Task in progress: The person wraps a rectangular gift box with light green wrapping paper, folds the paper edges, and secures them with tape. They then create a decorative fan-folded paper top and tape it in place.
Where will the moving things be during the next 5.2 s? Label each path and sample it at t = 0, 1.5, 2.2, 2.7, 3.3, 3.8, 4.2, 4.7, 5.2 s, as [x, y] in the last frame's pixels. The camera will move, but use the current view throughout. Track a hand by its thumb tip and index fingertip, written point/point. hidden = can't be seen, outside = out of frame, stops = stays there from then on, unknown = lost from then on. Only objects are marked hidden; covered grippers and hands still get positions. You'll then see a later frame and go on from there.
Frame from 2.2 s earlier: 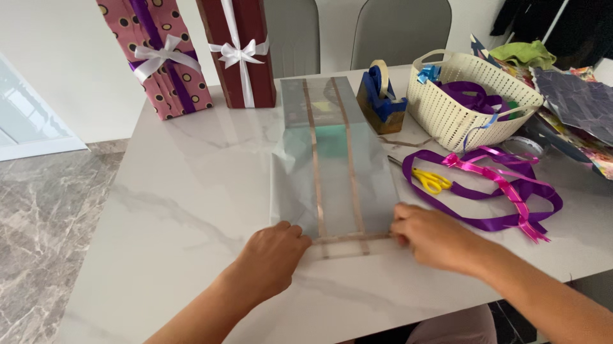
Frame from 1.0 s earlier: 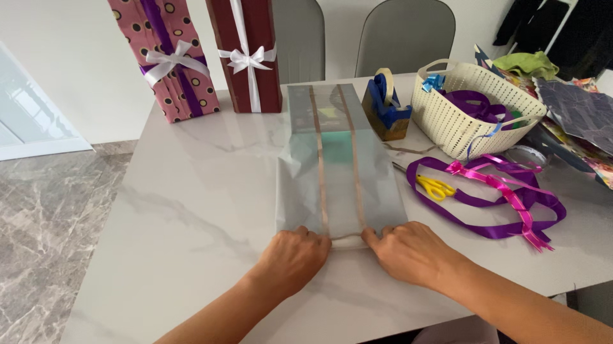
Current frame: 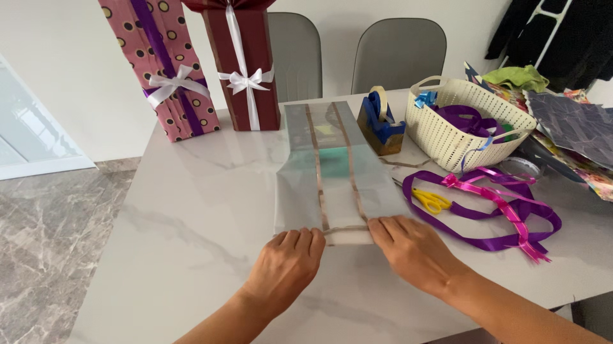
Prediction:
gift box in translucent light green wrapping paper: [334, 170] [330, 159] [328, 157] [328, 156] [328, 153] stops
left hand: [302, 248]/[310, 238] [313, 203]/[321, 185] [320, 190]/[325, 180] [320, 188]/[326, 176] [328, 201]/[330, 176] [330, 195]/[324, 187] [293, 214]/[264, 169] [274, 187]/[278, 161] [252, 182]/[255, 165]
right hand: [386, 241]/[374, 221] [378, 201]/[376, 190] [408, 183]/[406, 174] [373, 188]/[365, 167] [362, 190]/[370, 183] [353, 195]/[366, 190] [361, 192]/[372, 188] [359, 190]/[372, 188] [368, 185]/[382, 181]

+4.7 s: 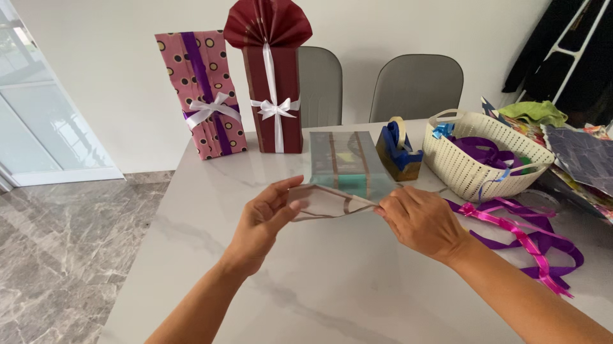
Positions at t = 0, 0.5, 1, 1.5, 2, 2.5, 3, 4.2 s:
gift box in translucent light green wrapping paper: [349, 176] [350, 174] [351, 176] [352, 194] stops
left hand: [297, 204]/[302, 181] [277, 199]/[281, 183] [337, 216]/[332, 217] [318, 269]/[321, 269] [317, 279]/[324, 268] [297, 282]/[314, 275] [328, 278]/[331, 275] [312, 262]/[300, 265]
right hand: [377, 211]/[389, 210] [386, 207]/[399, 204] [386, 217]/[394, 214] [387, 265]/[383, 259] [411, 279]/[397, 265] [415, 283]/[398, 270] [395, 284]/[389, 275] [380, 269]/[392, 264]

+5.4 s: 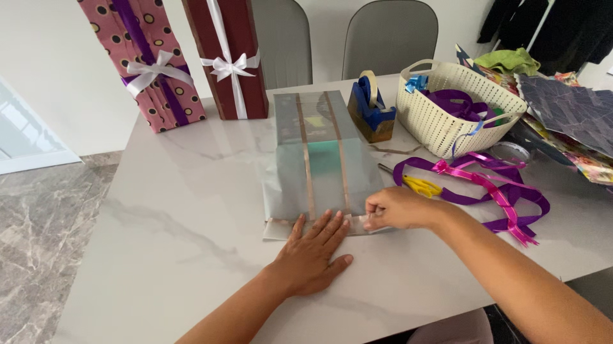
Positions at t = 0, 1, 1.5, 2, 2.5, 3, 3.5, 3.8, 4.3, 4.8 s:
left hand: [348, 259]/[345, 223] [344, 252]/[334, 213] [282, 231]/[256, 203] [287, 230]/[278, 223] [289, 219]/[288, 210] [286, 220]/[288, 212] [276, 217]/[280, 215] [266, 215]/[276, 210] [268, 210]/[274, 204] [266, 220]/[271, 205]
right hand: [366, 228]/[373, 219] [355, 227]/[347, 223] [347, 232]/[343, 228] [348, 230]/[342, 226] [380, 217]/[385, 207] [391, 215]/[397, 195] [391, 208]/[395, 205] [397, 203]/[393, 201] [398, 202]/[390, 195] [390, 209]/[382, 191]

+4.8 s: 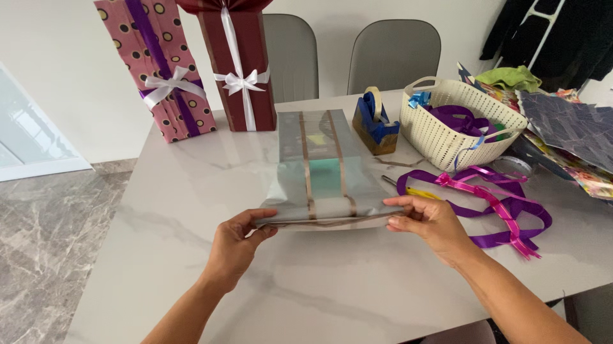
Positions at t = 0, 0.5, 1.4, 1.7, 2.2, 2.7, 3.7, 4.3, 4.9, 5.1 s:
left hand: [270, 230]/[275, 215] [265, 231]/[275, 224] [308, 228]/[316, 228] [306, 236]/[315, 232] [311, 241]/[317, 234] [300, 239]/[303, 228] [292, 207]/[271, 202] [300, 164]/[284, 155] [283, 196]/[271, 203] [287, 210]/[270, 205]
right hand: [393, 221]/[385, 204] [392, 219]/[386, 213] [392, 230]/[385, 220] [358, 253]/[354, 222] [351, 234]/[344, 226] [357, 231]/[345, 223] [361, 232]/[350, 224] stops

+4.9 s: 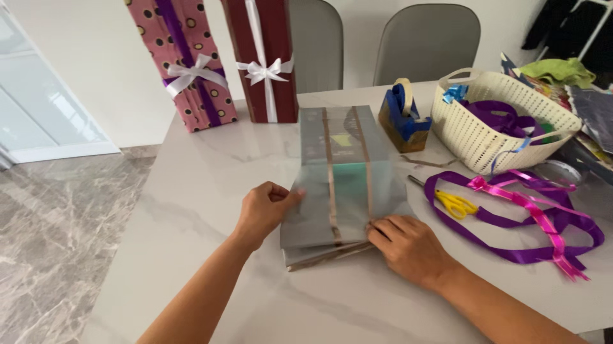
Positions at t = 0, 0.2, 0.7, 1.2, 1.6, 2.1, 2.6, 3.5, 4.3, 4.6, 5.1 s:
gift box in translucent light green wrapping paper: [350, 182] [349, 182] [348, 182] [348, 179] [349, 175] stops
left hand: [302, 194]/[289, 200] [305, 208]/[288, 202] [285, 211]/[275, 202] [325, 251]/[331, 235] [305, 247]/[310, 241] [298, 229]/[299, 228] [298, 221]/[292, 220] [296, 218]/[277, 208] [297, 218]/[294, 220] [293, 222]/[297, 219] [291, 221]/[297, 218]
right hand: [382, 240]/[371, 232] [382, 239]/[371, 231] [383, 239]/[373, 231] [385, 242]/[373, 234] [382, 238]/[375, 234] [390, 231]/[391, 224] [397, 220]/[400, 220] [397, 218]/[407, 209] [404, 221]/[414, 223] [406, 217]/[409, 213] [406, 217]/[415, 214]

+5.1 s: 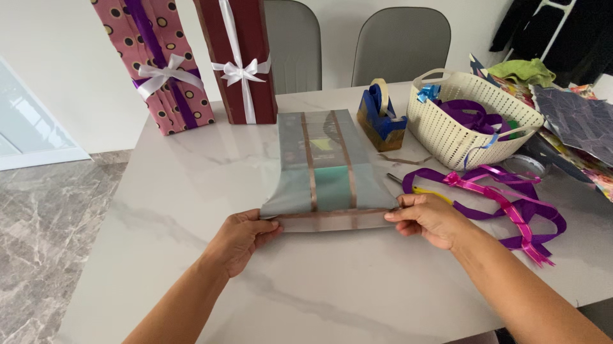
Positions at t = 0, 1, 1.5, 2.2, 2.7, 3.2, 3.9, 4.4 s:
gift box in translucent light green wrapping paper: [331, 172] [334, 132] [314, 124] [316, 127] [317, 126] [322, 140] stops
left hand: [275, 222]/[280, 218] [263, 144]/[266, 141] [242, 93]/[233, 91] [310, 75]/[319, 38] [311, 65]/[321, 45] [320, 71]/[322, 62] [333, 101]/[325, 71] [339, 106]/[326, 78]
right hand: [389, 214]/[397, 210] [393, 151]/[392, 121] [393, 83]/[391, 78] [384, 80]/[385, 77] [378, 80]/[379, 76] [385, 81]/[386, 69] [396, 87]/[404, 57] [357, 83]/[361, 83]

